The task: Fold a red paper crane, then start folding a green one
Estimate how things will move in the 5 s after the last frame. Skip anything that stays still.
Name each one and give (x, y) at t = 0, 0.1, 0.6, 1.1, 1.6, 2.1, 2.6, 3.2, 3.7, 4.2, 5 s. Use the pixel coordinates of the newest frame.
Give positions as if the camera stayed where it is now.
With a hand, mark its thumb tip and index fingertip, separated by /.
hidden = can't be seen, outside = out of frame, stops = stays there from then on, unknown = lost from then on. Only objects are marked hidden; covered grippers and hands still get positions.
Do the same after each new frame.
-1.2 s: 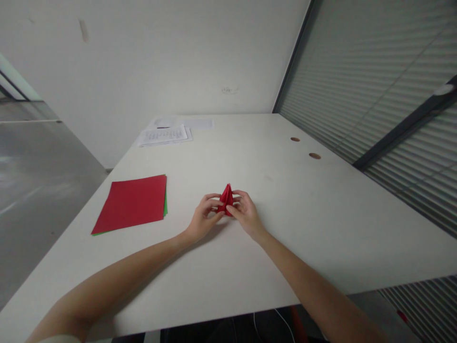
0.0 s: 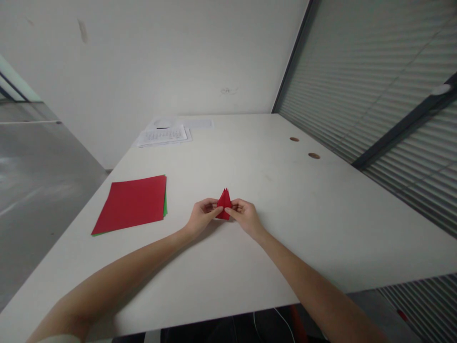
folded red paper crane: (224, 205) (224, 205) (224, 205) (225, 205) (222, 209) (222, 210) (224, 211) (224, 212) (225, 213) (224, 214) (227, 212)
left hand: (224, 208)/(222, 203) (222, 207)/(219, 199) (222, 209)/(215, 197) (222, 210)/(227, 208) (220, 212)/(225, 209) (221, 212)/(224, 211) (222, 210)/(218, 201) (225, 212)/(222, 214) (223, 209)/(224, 200) (223, 207)/(227, 212) (228, 218)/(226, 221)
right hand: (224, 208)/(226, 207) (224, 209)/(226, 207) (223, 209)/(225, 209) (224, 211)/(231, 200) (230, 212)/(227, 210) (230, 209)/(227, 211) (230, 207)/(232, 206) (227, 211)/(227, 208) (230, 208)/(235, 212) (227, 207)/(232, 213) (232, 203)/(233, 207)

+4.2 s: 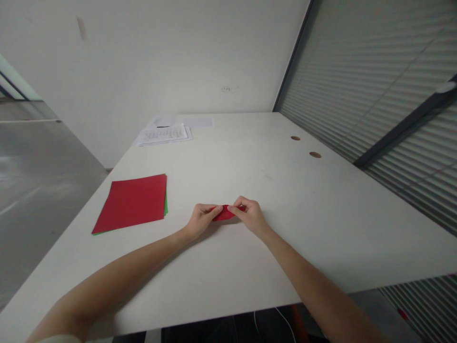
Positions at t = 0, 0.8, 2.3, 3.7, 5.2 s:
folded red paper crane: (225, 213) (228, 211) (229, 209) (223, 197) (224, 198)
left hand: (224, 207)/(228, 211) (229, 217)/(227, 221) (231, 217)/(234, 220) (225, 206)/(224, 206) (226, 209)/(220, 193)
right hand: (228, 206)/(233, 212) (233, 203)/(234, 206) (232, 203)/(235, 213) (229, 204)/(233, 198) (228, 208)/(228, 203)

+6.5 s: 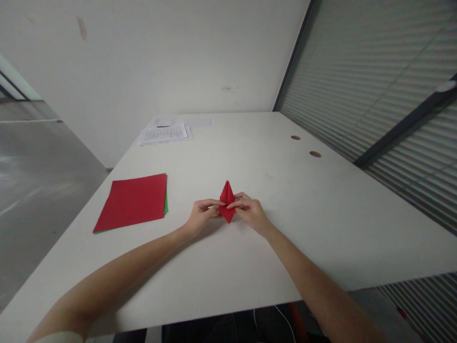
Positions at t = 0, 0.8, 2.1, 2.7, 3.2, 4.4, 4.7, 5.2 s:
left hand: (222, 205)/(224, 206) (225, 206)/(223, 200) (226, 208)/(224, 205) (227, 209)/(223, 209) (227, 210)/(220, 202) (226, 209)/(221, 192) (226, 210)/(219, 197) (227, 210)/(226, 204)
right hand: (231, 209)/(227, 209) (229, 207)/(233, 198) (227, 207)/(227, 204) (226, 209)/(231, 213) (227, 206)/(233, 212) (232, 202)/(233, 196) (227, 207)/(229, 201) (227, 208)/(227, 204)

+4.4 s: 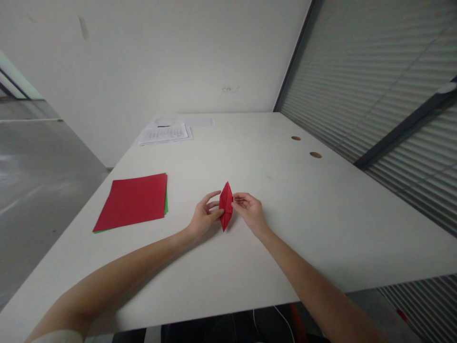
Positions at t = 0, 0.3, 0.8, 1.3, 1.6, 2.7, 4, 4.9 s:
left hand: (226, 209)/(221, 193) (226, 210)/(219, 197) (227, 210)/(226, 204) (224, 207)/(222, 205) (225, 207)/(222, 205) (226, 206)/(221, 194) (231, 215)/(228, 215) (228, 209)/(228, 214)
right hand: (232, 202)/(233, 197) (227, 207)/(229, 201) (227, 208)/(227, 204) (228, 208)/(226, 205) (228, 207)/(226, 205) (227, 205)/(229, 205) (226, 207)/(235, 211) (226, 209)/(231, 210)

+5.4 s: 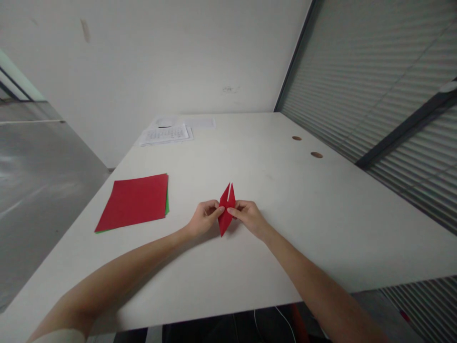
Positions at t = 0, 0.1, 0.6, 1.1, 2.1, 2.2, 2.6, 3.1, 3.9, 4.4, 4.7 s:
folded red paper crane: (226, 210) (226, 209) (223, 215) (223, 223) (218, 233) (217, 233) (218, 232) (218, 226) (217, 225) stops
left hand: (227, 207)/(221, 215) (227, 206)/(222, 214) (228, 209)/(225, 211) (233, 214)/(229, 216) (234, 224)/(229, 224) (233, 223)/(228, 224) (233, 222)/(228, 222) (230, 214)/(229, 212) (229, 210)/(226, 213) (228, 208)/(224, 209) (226, 206)/(223, 208)
right hand: (227, 209)/(232, 214) (226, 208)/(234, 215) (237, 200)/(233, 195) (233, 209)/(233, 205) (237, 218)/(236, 220) (235, 218)/(234, 219) (236, 217)/(233, 218) (233, 210)/(228, 212) (231, 209)/(229, 210) stops

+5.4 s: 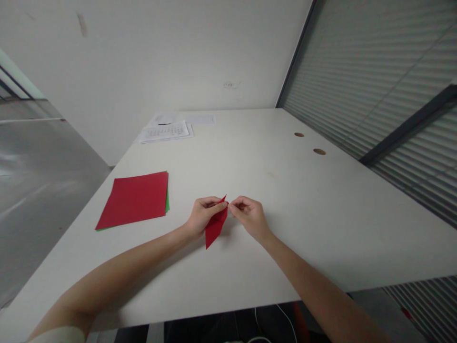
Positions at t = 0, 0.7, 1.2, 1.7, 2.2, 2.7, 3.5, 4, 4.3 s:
folded red paper crane: (216, 222) (214, 221) (217, 221) (217, 220) (219, 219) (221, 223) (225, 215) stops
left hand: (229, 204)/(226, 206) (228, 202)/(223, 207) (230, 204)/(228, 200) (227, 201)/(225, 203) (232, 205)/(228, 203) (231, 209)/(229, 210) (232, 214)/(231, 206) stops
right hand: (229, 206)/(231, 210) (226, 208)/(227, 210) (226, 209)/(227, 215) (224, 211)/(228, 216) (233, 202)/(231, 201) (234, 205)/(235, 211) (238, 197)/(236, 199) (238, 201)/(240, 206) (238, 200)/(241, 206)

